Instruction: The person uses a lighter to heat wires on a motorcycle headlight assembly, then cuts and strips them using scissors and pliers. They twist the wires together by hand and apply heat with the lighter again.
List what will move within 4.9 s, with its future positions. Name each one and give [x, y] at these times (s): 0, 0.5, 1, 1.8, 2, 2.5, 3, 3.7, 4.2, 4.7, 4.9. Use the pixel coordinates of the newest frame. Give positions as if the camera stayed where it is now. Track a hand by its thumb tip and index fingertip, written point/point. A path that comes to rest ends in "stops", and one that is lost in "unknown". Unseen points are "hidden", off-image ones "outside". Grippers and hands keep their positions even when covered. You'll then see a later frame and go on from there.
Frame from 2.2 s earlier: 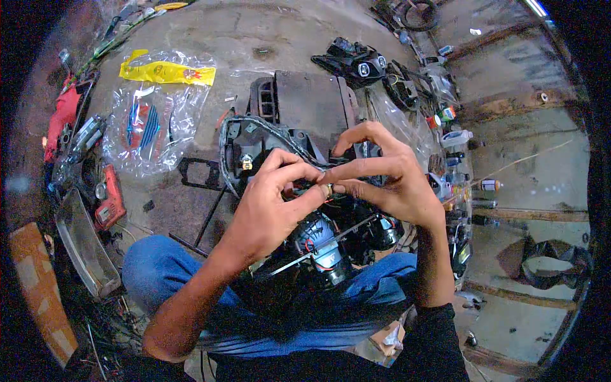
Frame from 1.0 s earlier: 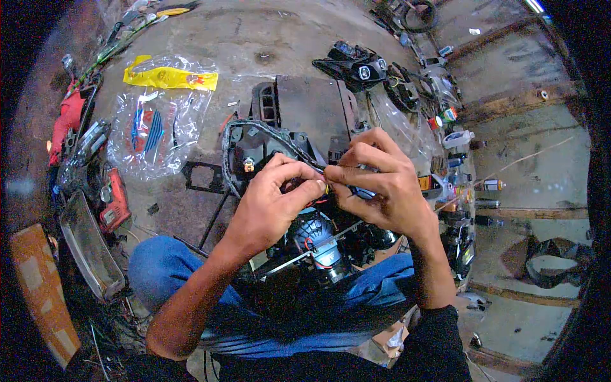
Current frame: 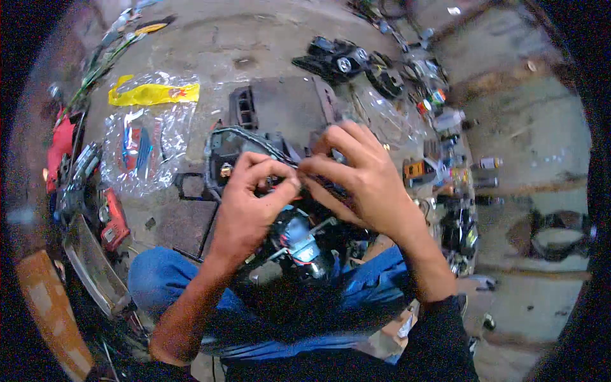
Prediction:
thin colored headlight wires: [299, 182] [279, 186] [223, 171] [267, 177] [293, 183] [300, 179] [306, 182] [308, 183] [307, 183] stops
pliers with dark green handles: hidden hidden [359, 283] [357, 287] [378, 283] [444, 265] [369, 144] [358, 153] [359, 165] [352, 170] [353, 161]
left hand: [294, 186]/[288, 181] [275, 174]/[275, 174] [217, 158]/[217, 157] [258, 170]/[260, 167] [285, 179]/[284, 175] [293, 177]/[291, 172] [296, 183]/[295, 175] [301, 183]/[297, 178] [300, 184]/[295, 177] [297, 179]/[293, 170] [295, 179]/[293, 166]
right hand: [310, 189]/[310, 172] [366, 154]/[368, 134] [352, 306]/[363, 304] [356, 292]/[367, 287] [347, 287]/[358, 286] [431, 267]/[444, 262] [396, 164]/[337, 136] [378, 158]/[316, 137] [376, 170]/[347, 143] [371, 202]/[359, 161] [373, 184]/[364, 150]

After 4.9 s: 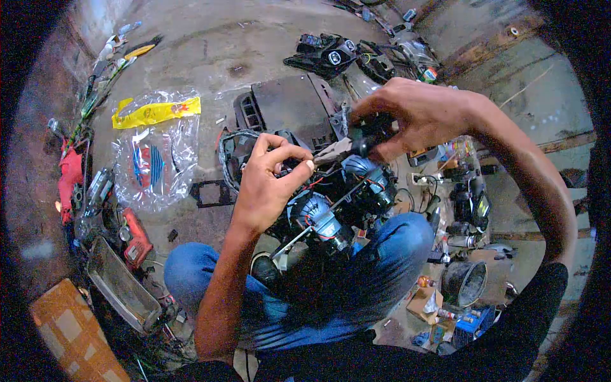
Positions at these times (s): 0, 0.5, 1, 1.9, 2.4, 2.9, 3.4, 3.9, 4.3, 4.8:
thin colored headlight wires: [316, 167] [315, 168] [315, 167] [316, 167] [315, 167] [319, 168] [311, 168] [311, 168] [303, 168] [309, 168]
pliers with dark green handles: [357, 144] [359, 151] [358, 152] [360, 152] [362, 154] [408, 119] [479, 188] hidden hidden hidden
left hand: [309, 167]/[305, 157] [308, 167]/[302, 158] [309, 168]/[304, 161] [311, 168]/[306, 159] [308, 166]/[304, 157] [311, 168]/[306, 161] [301, 156]/[302, 149] [301, 144]/[297, 140] [304, 153]/[298, 148] [309, 176]/[313, 156]
right hand: [377, 160]/[365, 132] [360, 148]/[360, 154] [376, 169]/[373, 141] [384, 178]/[379, 138] [368, 144]/[376, 161] [429, 128]/[408, 117] [480, 201]/[480, 192] [379, 283]/[383, 275] [381, 282]/[385, 275] [484, 217]/[489, 206]

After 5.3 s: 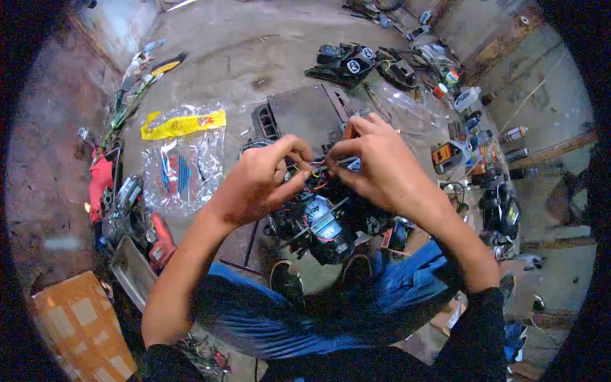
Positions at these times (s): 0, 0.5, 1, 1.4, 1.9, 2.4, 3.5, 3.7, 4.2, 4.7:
left hand: [303, 176]/[304, 160] [306, 168]/[303, 160] [310, 173]/[302, 164] [309, 175]/[304, 162] [308, 168]/[309, 160] [303, 157]/[298, 159] [311, 173]/[307, 167] stops
right hand: [336, 169]/[332, 158] [321, 184]/[322, 170] [318, 174]/[325, 167] [318, 176]/[324, 167] [320, 171]/[322, 163] [320, 173]/[320, 164] [321, 174]/[323, 163] [326, 172]/[326, 161] [333, 177]/[331, 170] [330, 176]/[326, 165]

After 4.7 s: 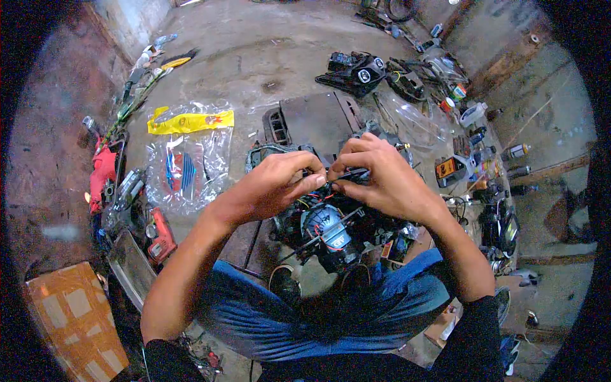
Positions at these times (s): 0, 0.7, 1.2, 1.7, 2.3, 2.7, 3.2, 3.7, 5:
left hand: [325, 184]/[318, 176] [324, 183]/[319, 177] [324, 184]/[320, 178] [309, 176]/[312, 172] [311, 178]/[313, 171] [319, 181]/[318, 176] [322, 183]/[319, 176] [319, 185]/[316, 175] [310, 184]/[307, 168]
right hand: [342, 186]/[339, 175] [339, 185]/[338, 175] [337, 190]/[337, 178] [334, 183]/[338, 170] [335, 182]/[336, 169] [335, 185]/[336, 172] [337, 185]/[337, 174] [335, 186]/[334, 176] [329, 190]/[328, 176]

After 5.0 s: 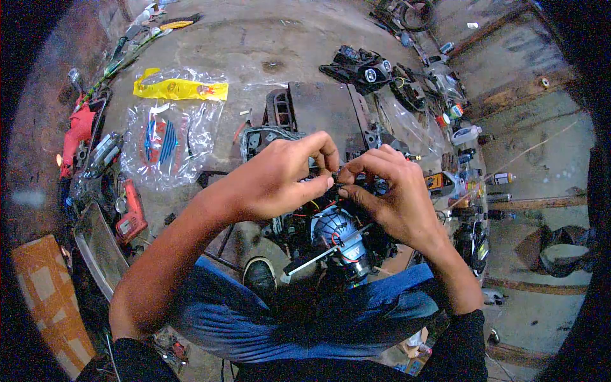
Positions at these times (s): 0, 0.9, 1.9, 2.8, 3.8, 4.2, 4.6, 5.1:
small lighter: hidden hidden hidden hidden [368, 156] [359, 164] [366, 167] [369, 171]
left hand: [330, 184]/[328, 165] [328, 180]/[326, 165] [318, 179]/[312, 178] [320, 143]/[318, 124] [232, 306]/[224, 284] [224, 320]/[218, 298] [237, 323]/[229, 298] [236, 325]/[224, 297]
right hand: [347, 193]/[349, 178] [350, 185]/[356, 177] [516, 196]/[518, 177] [359, 292]/[362, 289] [351, 161]/[364, 161] [339, 161]/[341, 157] [345, 174]/[350, 158] [349, 180]/[352, 161]

